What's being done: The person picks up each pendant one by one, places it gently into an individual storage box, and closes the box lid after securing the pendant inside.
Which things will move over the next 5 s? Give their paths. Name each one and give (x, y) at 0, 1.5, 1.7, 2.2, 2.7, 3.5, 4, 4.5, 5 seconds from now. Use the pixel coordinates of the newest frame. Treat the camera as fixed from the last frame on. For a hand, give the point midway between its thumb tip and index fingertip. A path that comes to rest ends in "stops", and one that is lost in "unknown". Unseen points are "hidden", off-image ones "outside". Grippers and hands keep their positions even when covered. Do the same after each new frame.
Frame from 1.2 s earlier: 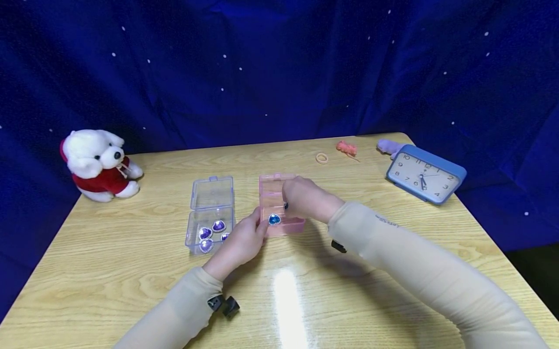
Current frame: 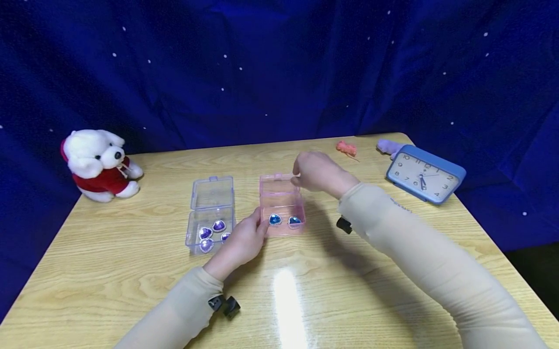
left hand: (269, 210) (270, 210) (270, 210) (271, 210) (271, 210) (274, 213) (270, 216) (277, 222) (277, 223)
right hand: (297, 180) (299, 174) (297, 169) (299, 160) (299, 168) (301, 202) (303, 218) (303, 223) (304, 223)

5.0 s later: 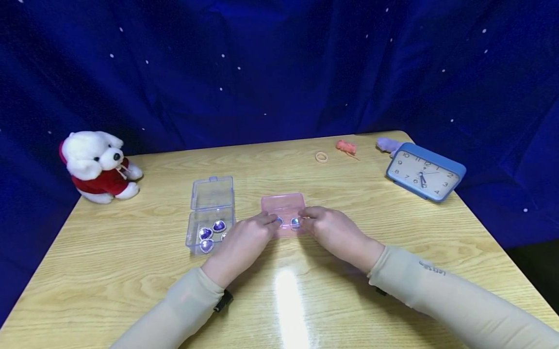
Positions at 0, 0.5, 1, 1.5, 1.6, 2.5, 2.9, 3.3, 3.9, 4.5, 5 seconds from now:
clear lavender storage box: (211, 218) (211, 218) (211, 218) (211, 218) (211, 218) (212, 218) (211, 218) (210, 223) (211, 230) stops
left hand: (277, 223) (269, 218) (194, 211) (197, 226) (198, 227) (200, 228) (200, 228) (200, 228) (197, 228) (200, 230) (209, 239)
right hand: (304, 223) (299, 215) (258, 172) (240, 174) (240, 175) (234, 177) (228, 173) (223, 190) (229, 222) (230, 233) (238, 236)

